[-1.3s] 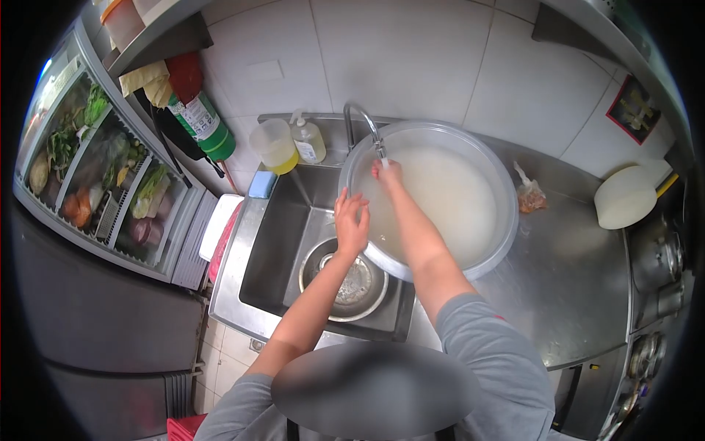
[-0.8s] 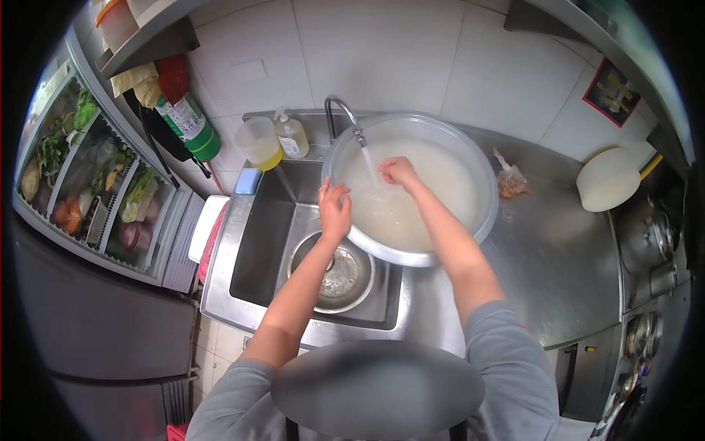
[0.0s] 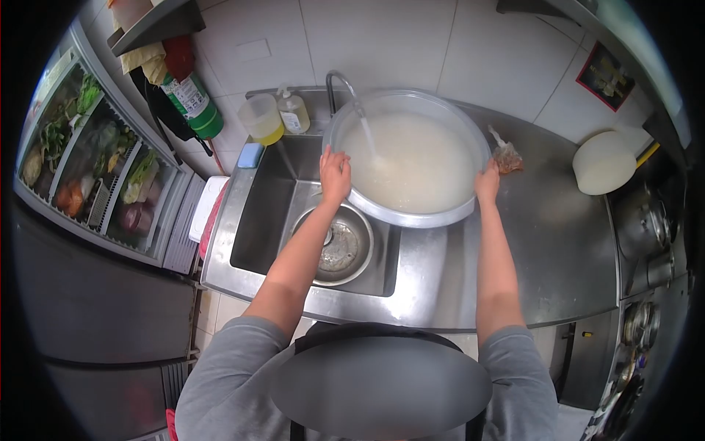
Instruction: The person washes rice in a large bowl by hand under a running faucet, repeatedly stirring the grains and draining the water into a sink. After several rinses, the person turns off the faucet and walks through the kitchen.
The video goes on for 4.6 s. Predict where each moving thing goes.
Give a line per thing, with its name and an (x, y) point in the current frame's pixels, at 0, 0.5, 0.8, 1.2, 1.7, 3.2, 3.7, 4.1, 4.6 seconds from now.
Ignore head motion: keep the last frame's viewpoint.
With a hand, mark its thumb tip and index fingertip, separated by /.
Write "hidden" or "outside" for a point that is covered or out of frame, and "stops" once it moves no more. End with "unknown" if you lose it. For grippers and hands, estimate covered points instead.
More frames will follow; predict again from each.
curved chrome faucet spout: (343, 80) (343, 80) (343, 80) (343, 80) (343, 80) (343, 80) (320, 83) (302, 92) (302, 92)
left hand: (345, 159)/(348, 156) (347, 159)/(350, 157) (367, 180)/(363, 168) (377, 183)/(376, 177) (374, 195)/(375, 192) (375, 132)/(373, 125) (311, 116)/(322, 107) (296, 132)/(299, 129) (225, 185)/(231, 187)
right hand: (482, 168)/(493, 156) (483, 169)/(491, 156) (447, 174)/(448, 159) (402, 180)/(406, 175) (411, 194)/(410, 194) (413, 188)/(410, 186) (409, 189)/(409, 179) (295, 171)/(294, 169) (311, 127)/(310, 132)

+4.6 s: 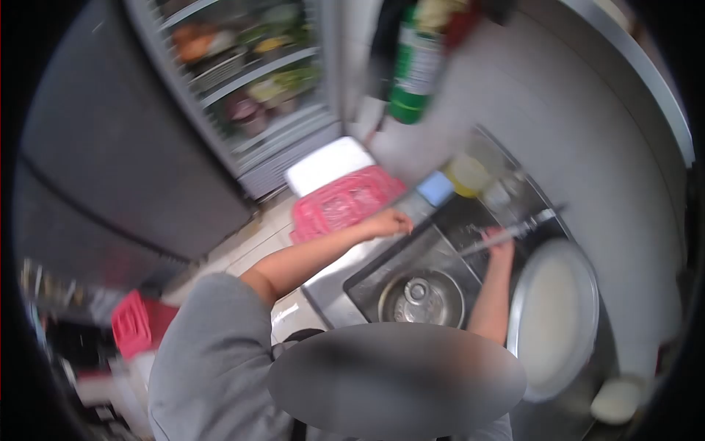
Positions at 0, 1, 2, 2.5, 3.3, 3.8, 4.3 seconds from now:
left hand: (412, 224)/(410, 224) (189, 344)/(193, 331) (107, 382)/(107, 379) (111, 416)/(114, 417) (143, 430)/(150, 433) (117, 424)/(120, 426) (102, 422)/(105, 424)
right hand: (505, 221)/(498, 220) (212, 317)/(198, 296) (106, 387)/(104, 385) (116, 399)/(116, 400) (97, 393)/(97, 392) (87, 401)/(87, 403) unknown

